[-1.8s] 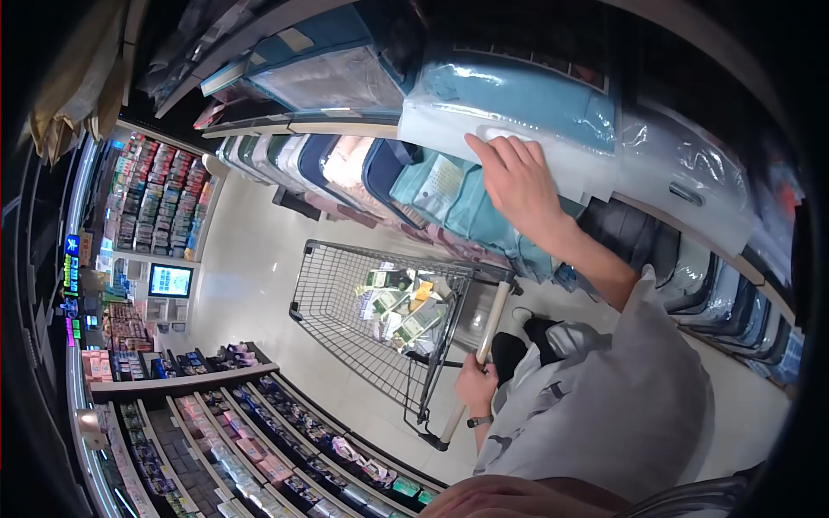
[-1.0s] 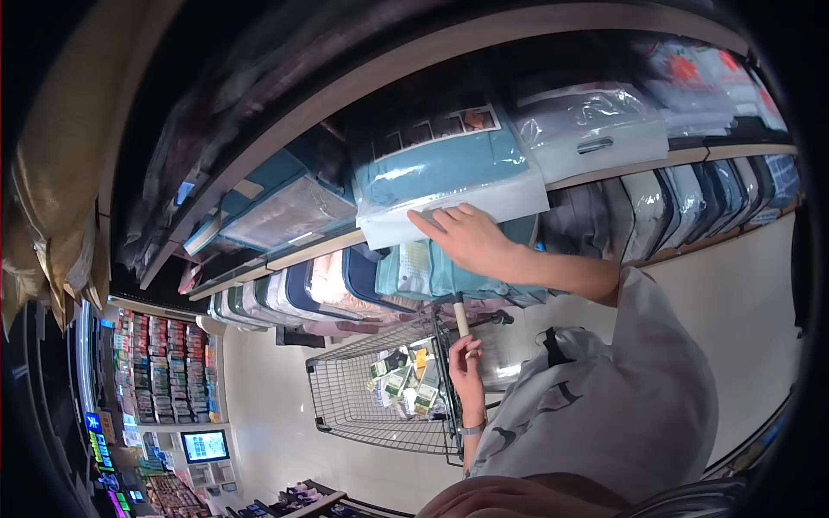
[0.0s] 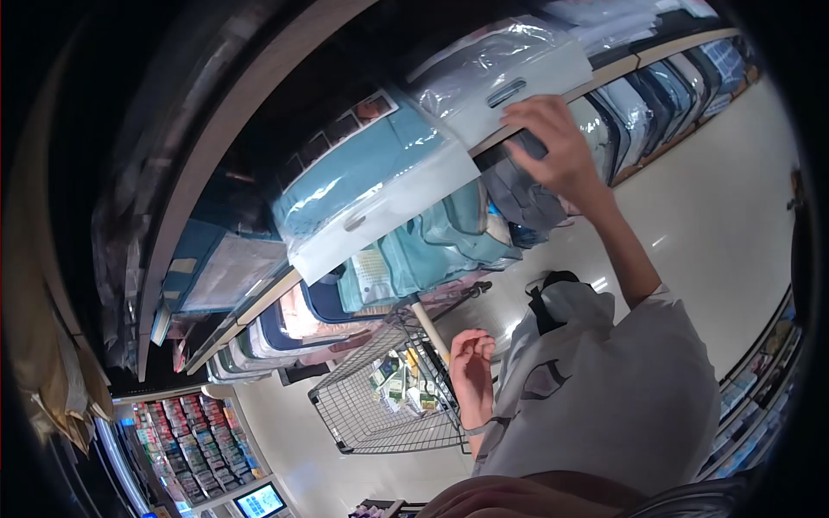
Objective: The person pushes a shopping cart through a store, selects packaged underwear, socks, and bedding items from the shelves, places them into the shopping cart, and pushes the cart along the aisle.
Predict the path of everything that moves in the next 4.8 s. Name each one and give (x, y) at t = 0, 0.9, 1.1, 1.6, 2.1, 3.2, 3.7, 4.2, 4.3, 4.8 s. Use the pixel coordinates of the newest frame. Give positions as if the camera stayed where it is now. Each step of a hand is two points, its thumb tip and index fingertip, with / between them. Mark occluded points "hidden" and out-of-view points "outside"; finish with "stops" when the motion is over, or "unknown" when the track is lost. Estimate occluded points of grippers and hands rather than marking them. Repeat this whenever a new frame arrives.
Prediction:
teal bedding in plastic bag: (363, 179) (334, 141) (337, 144) (333, 151) (351, 149) (337, 173) stops
gray bedding in plastic bag with picture label: (490, 71) (470, 73) (449, 62) (416, 33) (425, 16) (494, 68) (514, 97) (526, 127) (529, 133) (522, 191)
left hand: (469, 350)/(474, 332) (329, 196)/(311, 144) (333, 189)/(310, 147) (341, 173)/(309, 147) (378, 167)/(342, 139) (460, 145)/(461, 129) (485, 180)/(477, 164) (500, 220)/(488, 203) (490, 201)/(476, 189) (468, 226)/(447, 204)
right hand: (518, 145)/(512, 119) (529, 87)/(521, 75) (510, 49)/(505, 46) outside outside (542, 79)/(547, 73) (603, 135)/(601, 102) (603, 145)/(591, 127) (607, 164)/(588, 142) (598, 288)/(557, 271)

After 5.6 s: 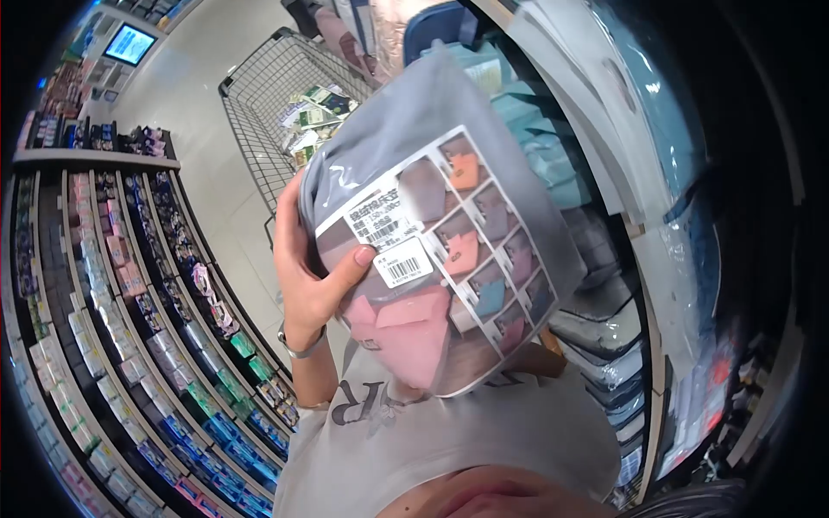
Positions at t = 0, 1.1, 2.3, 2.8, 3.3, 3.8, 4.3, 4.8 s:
metal shopping cart: (295, 123) (295, 123) (295, 123) (295, 123) (286, 100) (272, 96) (259, 78) (243, 54)
gray bedding in plastic bag with picture label: (434, 233) (247, 123) (297, 102) (239, 26) stops
left hand: (361, 245)/(300, 164) (225, 164)/(204, 183) (327, 134)/(319, 125) (310, 130)/(316, 122) (318, 155)/(320, 154) (288, 132)/(289, 136) (267, 112)/(269, 118) (245, 79)/(247, 84)
right hand: (418, 375)/(392, 318) (289, 108)/(308, 71) (323, 131)/(315, 126) (328, 129)/(328, 128) (331, 123)/(321, 118) (305, 112)/(293, 102) (279, 94)/(270, 85) (260, 62)/(251, 56)

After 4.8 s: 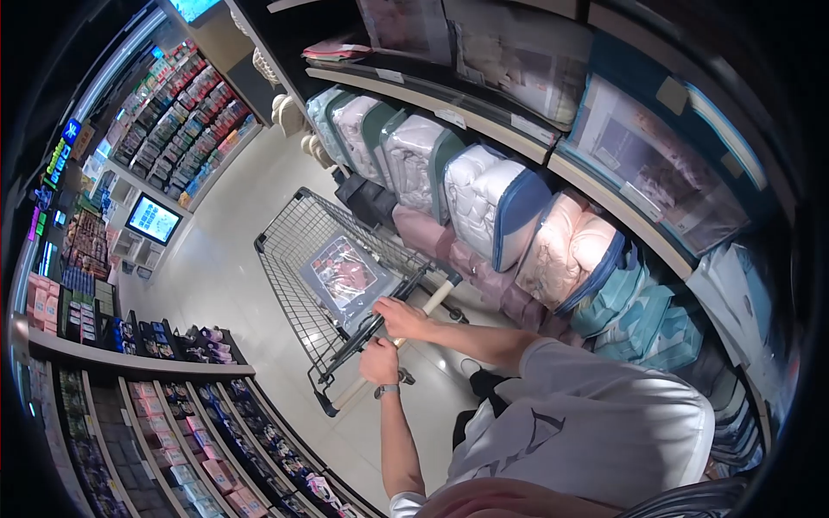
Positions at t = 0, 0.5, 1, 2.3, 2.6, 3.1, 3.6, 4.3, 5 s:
metal shopping cart: (343, 291) (311, 262) (281, 238) (247, 192) (241, 187) (233, 184) (231, 177) (240, 171) (240, 171)
stack of folded cloths, pink with white heart on top: (337, 52) (337, 52) (337, 52) (337, 52) (337, 52) (337, 52) (337, 52) (340, 31) (367, 61)
left hand: (380, 341)/(379, 343) (334, 292)/(339, 313) (295, 256)/(301, 275) (249, 192)/(251, 203) (243, 184)/(247, 194) (239, 180)/(243, 188) (245, 166)/(246, 168) (251, 121)/(257, 119) (266, 104)/(271, 101)
right hand: (392, 319)/(378, 312) (339, 281)/(330, 274) (298, 246)/(298, 246) (254, 185)/(255, 187) (251, 179)/(251, 182) (266, 106)/(264, 105) (286, 58)/(290, 47) (299, 57)/(306, 49) (347, 43)/(349, 33)

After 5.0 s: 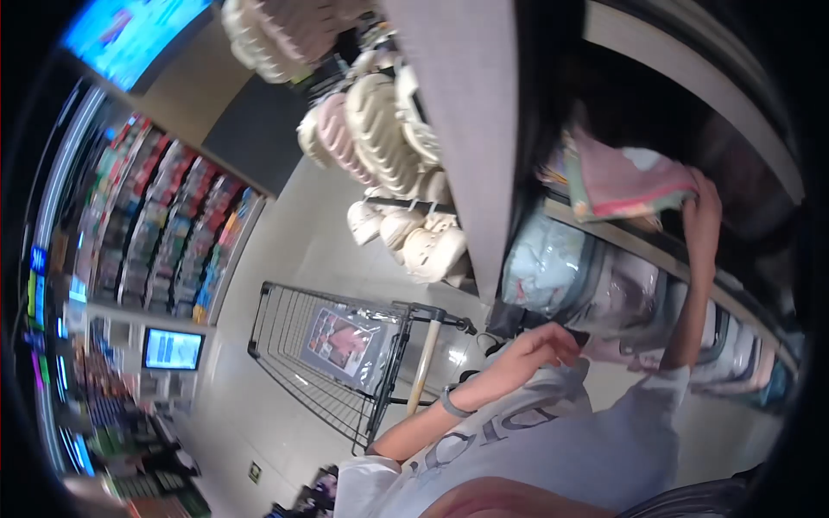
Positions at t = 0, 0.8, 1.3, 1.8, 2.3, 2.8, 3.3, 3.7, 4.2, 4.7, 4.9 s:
stack of folded cloths, pink with white heart on top: (628, 179) (611, 194) (621, 164) (619, 140) (635, 153) (606, 231) (609, 271) (571, 349) (432, 409) (304, 366) (398, 396)
left hand: (552, 355)/(572, 350) (587, 221)/(613, 211) (610, 142)/(620, 149) (610, 98)/(625, 116) (611, 122)/(630, 130) (574, 250)/(572, 238) (537, 306)/(541, 276) (468, 401)/(471, 365) (356, 415)/(367, 408) (265, 444)/(276, 430) (372, 462)/(382, 455)
right hand: (696, 200)/(691, 170) (675, 263)/(683, 227) (670, 269)/(709, 226) (658, 227)/(687, 215) (660, 245)/(667, 235) (633, 296)/(647, 285) (661, 373)/(652, 342) (602, 457)/(626, 409) (487, 419)/(487, 422) (347, 405)/(341, 394) (443, 419)/(437, 416)

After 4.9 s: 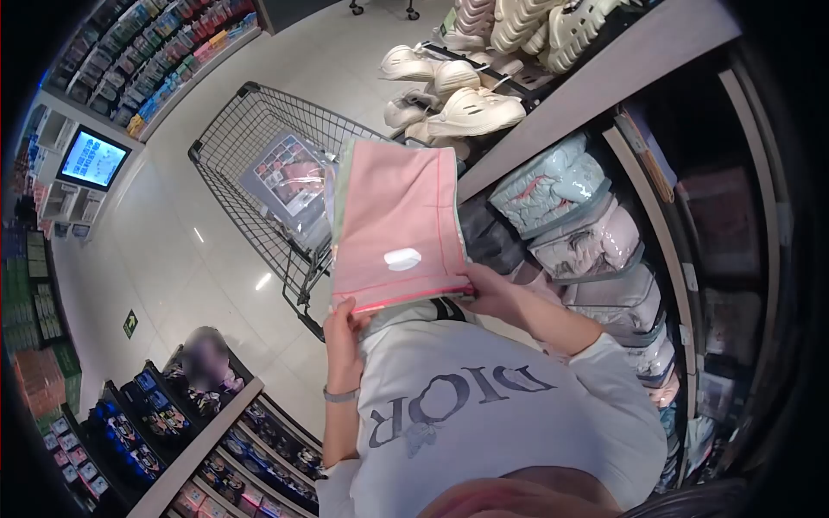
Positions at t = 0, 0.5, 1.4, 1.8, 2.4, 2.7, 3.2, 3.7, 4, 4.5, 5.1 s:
metal shopping cart: (288, 194) (288, 194) (288, 194) (288, 194) (288, 194) (288, 194) (288, 194) (282, 166) (294, 173) (343, 193) (356, 206)
stack of folded cloths, pink with white heart on top: (398, 223) (426, 269) (404, 233) (353, 227) (291, 177) (280, 178) stops
left hand: (349, 292)/(359, 289) (319, 294)/(346, 280) (335, 247)/(321, 217) (287, 220)/(292, 220) (227, 168)/(225, 177) (299, 217)/(281, 221) (334, 212)/(326, 192) (338, 219)/(317, 203) (350, 225)/(331, 212) (399, 243)/(377, 226) (408, 259)/(384, 244)
right hand: (447, 263)/(436, 261) (490, 253)/(475, 243) (494, 127)/(450, 127) (350, 150)/(347, 159) (275, 120)/(279, 123) (338, 186)/(343, 181) (333, 218)/(324, 208) (332, 224)/(324, 214) (344, 231)/(341, 223) (382, 245)/(380, 242) (392, 262)/(389, 255)

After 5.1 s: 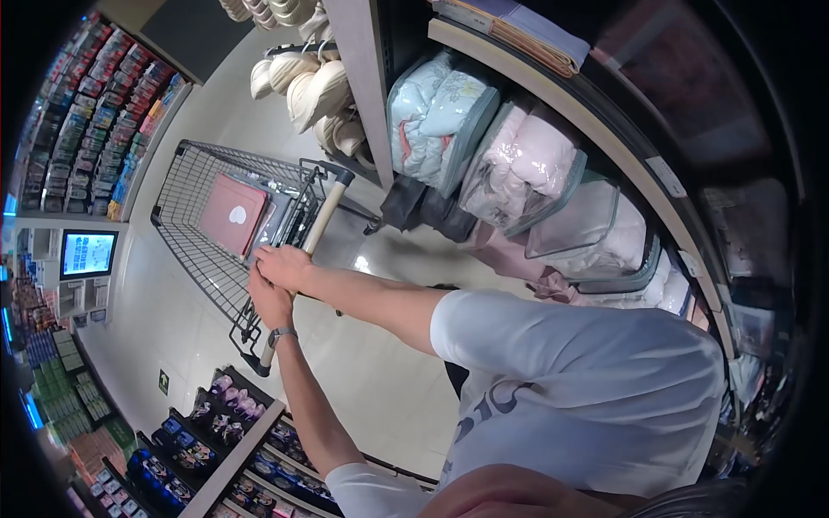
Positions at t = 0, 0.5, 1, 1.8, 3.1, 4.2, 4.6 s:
metal shopping cart: (246, 231) (275, 266) (324, 312) (433, 387) (518, 407) (540, 413) (540, 413)
left hand: (279, 268)/(258, 259) (321, 307)/(296, 296) (376, 367)/(350, 357) (479, 421)/(469, 418) (550, 417)/(550, 413) (648, 299)/(643, 301) (684, 95)/(675, 92)
right hand: (273, 273)/(270, 267) (314, 309)/(306, 300) (366, 363)/(359, 349) (482, 422)/(480, 418) (564, 423)/(566, 422) (664, 304)/(681, 302) (720, 295)/(736, 296)

